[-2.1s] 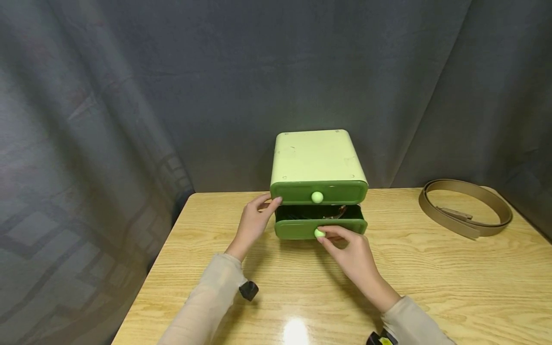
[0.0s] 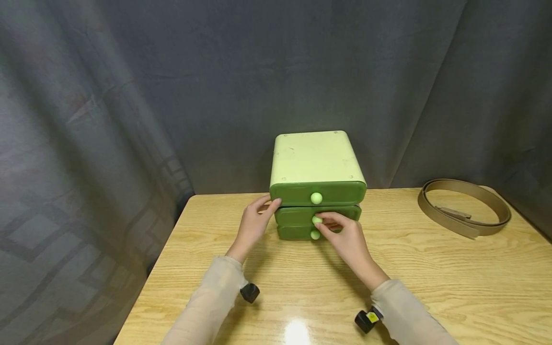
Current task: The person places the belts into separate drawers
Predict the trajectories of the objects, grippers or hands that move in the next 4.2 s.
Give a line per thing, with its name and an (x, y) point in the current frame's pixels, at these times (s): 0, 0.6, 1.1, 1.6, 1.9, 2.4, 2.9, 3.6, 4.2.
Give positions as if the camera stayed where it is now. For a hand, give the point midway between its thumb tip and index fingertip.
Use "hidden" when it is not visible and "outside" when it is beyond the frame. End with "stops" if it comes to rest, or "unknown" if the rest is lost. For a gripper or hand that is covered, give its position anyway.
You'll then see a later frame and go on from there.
right hand: (319, 222) (319, 222) (319, 222) (320, 222) (323, 227) (324, 237) (321, 239) (318, 238) (316, 237)

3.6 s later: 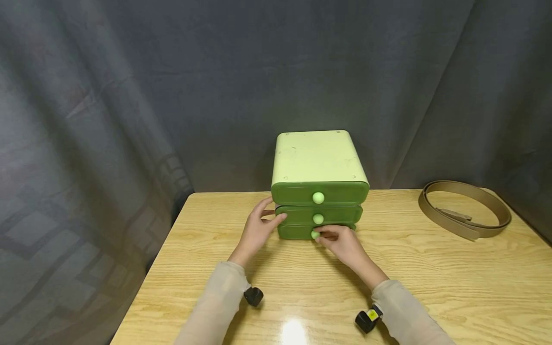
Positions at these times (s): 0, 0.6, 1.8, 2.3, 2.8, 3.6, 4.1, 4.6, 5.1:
green bottom drawer with round knob: (316, 233) (316, 232) (316, 233) (316, 233) (315, 234) (317, 239) (318, 242) (320, 245) (319, 248)
right hand: (318, 238) (316, 237) (316, 237) (316, 237) (316, 239) (317, 249) (318, 258) (320, 263) (319, 269)

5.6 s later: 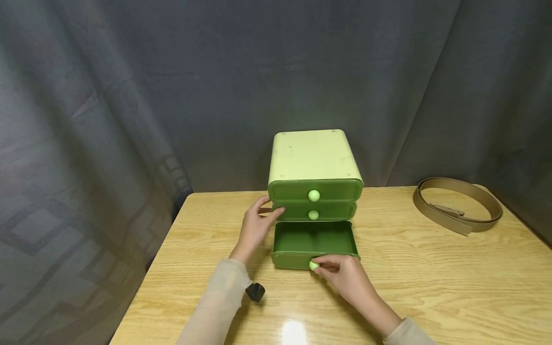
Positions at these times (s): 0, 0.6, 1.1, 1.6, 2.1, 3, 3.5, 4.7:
right hand: (316, 270) (316, 276) (317, 283) (318, 287) (319, 289) (342, 288) (377, 264) (406, 231)

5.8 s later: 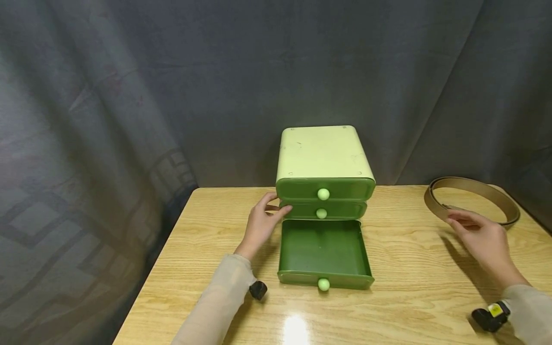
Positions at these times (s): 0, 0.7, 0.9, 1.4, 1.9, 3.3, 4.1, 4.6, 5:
coiled tan fabric belt: (472, 205) (472, 205) (472, 205) (472, 203) (471, 204) (468, 212) (451, 224) (449, 230) (446, 234)
right hand: (457, 218) (468, 211) (468, 210) (463, 212) (465, 218) (469, 222) (458, 235) (458, 244) (455, 251)

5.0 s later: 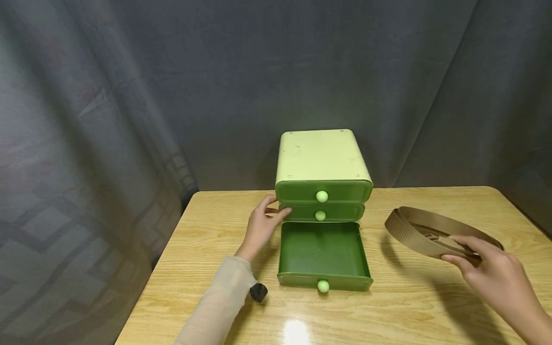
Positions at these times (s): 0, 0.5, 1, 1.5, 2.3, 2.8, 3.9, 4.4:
coiled tan fabric belt: (442, 235) (437, 242) (422, 248) (402, 253) (358, 255) (340, 254) (323, 250) (320, 247)
right hand: (452, 251) (447, 261) (434, 269) (412, 277) (369, 280) (349, 276) (331, 263) (329, 261)

